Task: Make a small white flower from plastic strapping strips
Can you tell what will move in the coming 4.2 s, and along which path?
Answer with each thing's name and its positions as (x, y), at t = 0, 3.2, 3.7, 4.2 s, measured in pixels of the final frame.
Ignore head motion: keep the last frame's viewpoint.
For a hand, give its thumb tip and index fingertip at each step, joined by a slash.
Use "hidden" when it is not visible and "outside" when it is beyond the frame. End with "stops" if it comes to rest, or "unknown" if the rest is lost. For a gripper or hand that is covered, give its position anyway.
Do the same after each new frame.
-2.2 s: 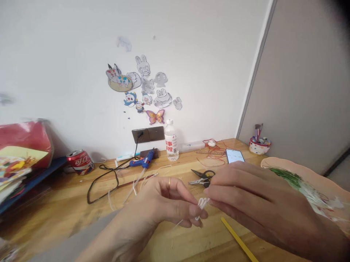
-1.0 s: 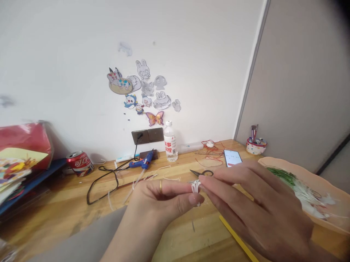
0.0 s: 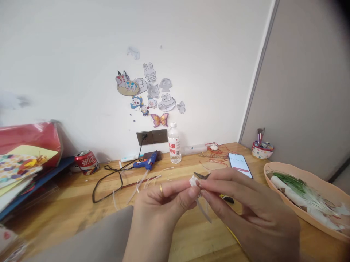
folded white strapping strip: (194, 183) (215, 213) (216, 218) (212, 209)
right hand: (208, 191)/(200, 185) (226, 208)/(228, 215) (222, 213)/(218, 222) (219, 209)/(210, 211)

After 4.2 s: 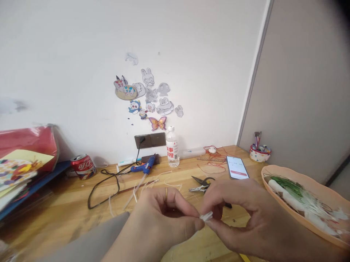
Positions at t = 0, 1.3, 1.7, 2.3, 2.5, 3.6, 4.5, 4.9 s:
folded white strapping strip: (206, 217) (211, 228) (206, 221) (187, 193) (186, 191) (182, 179) (162, 164) (179, 174)
thin white plastic strand: hidden hidden hidden hidden hidden (208, 181) (201, 195) (193, 185)
right hand: (214, 217)/(203, 219) (221, 225)/(217, 236) (215, 221)/(214, 225) (191, 195)/(191, 200) (189, 192)/(186, 197) (212, 182)/(214, 187) (206, 193)/(203, 189) (199, 185)/(197, 182)

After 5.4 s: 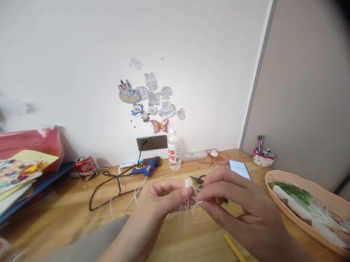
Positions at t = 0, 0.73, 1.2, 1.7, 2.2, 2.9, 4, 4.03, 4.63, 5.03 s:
folded white strapping strip: (188, 185) (184, 191) (181, 193) (181, 193) (184, 196) (183, 194) (182, 195) (182, 195) (171, 188) (173, 203)
thin white plastic strand: (197, 205) (205, 199) (198, 200) (199, 200) (201, 204) (200, 205) (196, 211) (198, 213) (198, 201) (197, 201)
left hand: (192, 187)/(195, 194) (193, 198)/(196, 203) (195, 197)/(191, 217) (194, 195)/(188, 221) (197, 195)/(189, 235) (197, 192)/(195, 221) (193, 191)/(188, 225) (194, 191)/(188, 226) (192, 189)/(189, 200) (191, 198)/(182, 228)
right hand: (207, 197)/(202, 204) (208, 200)/(208, 204) (202, 201)/(198, 208) (205, 200)/(206, 211) (206, 200)/(207, 211) (207, 205)/(203, 215) (198, 207)/(195, 216) (199, 207)/(196, 217) (197, 198)/(202, 211) (196, 198)/(199, 211)

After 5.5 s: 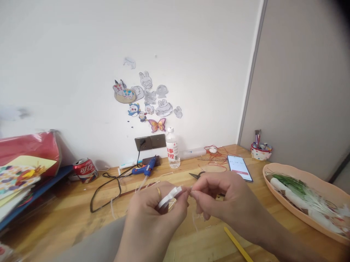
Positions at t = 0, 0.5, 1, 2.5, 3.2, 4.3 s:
folded white strapping strip: (170, 196) (133, 174) (125, 181) (184, 205) (197, 243) (203, 209)
thin white plastic strand: (191, 196) (197, 187) (206, 205) (204, 200) (194, 222) hidden
left hand: (185, 194)/(179, 219) (160, 169)/(160, 173) (149, 180)/(147, 186) (207, 234)/(216, 230) outside (206, 213)/(212, 228)
right hand: (193, 193)/(193, 206) (201, 181)/(203, 187) (206, 200)/(209, 199) (209, 191)/(195, 185) (216, 233)/(207, 238) (208, 204)/(204, 205)

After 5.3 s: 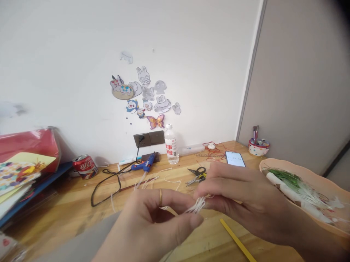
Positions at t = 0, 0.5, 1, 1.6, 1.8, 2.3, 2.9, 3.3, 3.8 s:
folded white strapping strip: (198, 205) (194, 204) (195, 204) (196, 207) (197, 210) (198, 211) (186, 195) (181, 183) (181, 191)
thin white plastic strand: (208, 196) (205, 198) (204, 189) hidden hidden hidden (195, 207) (189, 200) (191, 199)
left hand: (204, 222)/(198, 218) (182, 206)/(197, 208) (184, 208)/(192, 209) (177, 204)/(188, 207) (178, 206)/(191, 211) (183, 210)/(195, 215) (175, 197)/(181, 197) (179, 188)/(171, 192) (180, 198)/(180, 190)
right hand: (205, 202)/(197, 203) (204, 198)/(195, 201) (208, 192)/(194, 185) (207, 179)/(181, 174) (210, 183)/(199, 190) (207, 194)/(201, 198) (200, 177)/(215, 194) (195, 195)/(187, 204) (192, 199)/(190, 212)

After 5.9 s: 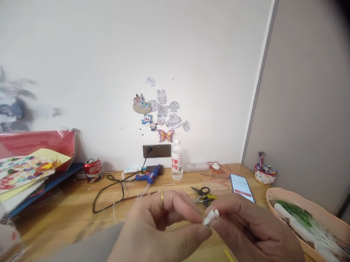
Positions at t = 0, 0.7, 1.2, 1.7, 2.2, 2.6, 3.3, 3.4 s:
folded white strapping strip: (211, 217) (204, 209) (205, 208) (204, 211) (205, 210) (206, 213) (220, 242) (222, 246)
left hand: (212, 226)/(201, 226) (206, 213)/(209, 240) (203, 213)/(205, 238) (210, 217)/(211, 242) (208, 216)/(214, 254) (212, 219)/(215, 241) (225, 245)/outside (224, 242)/outside

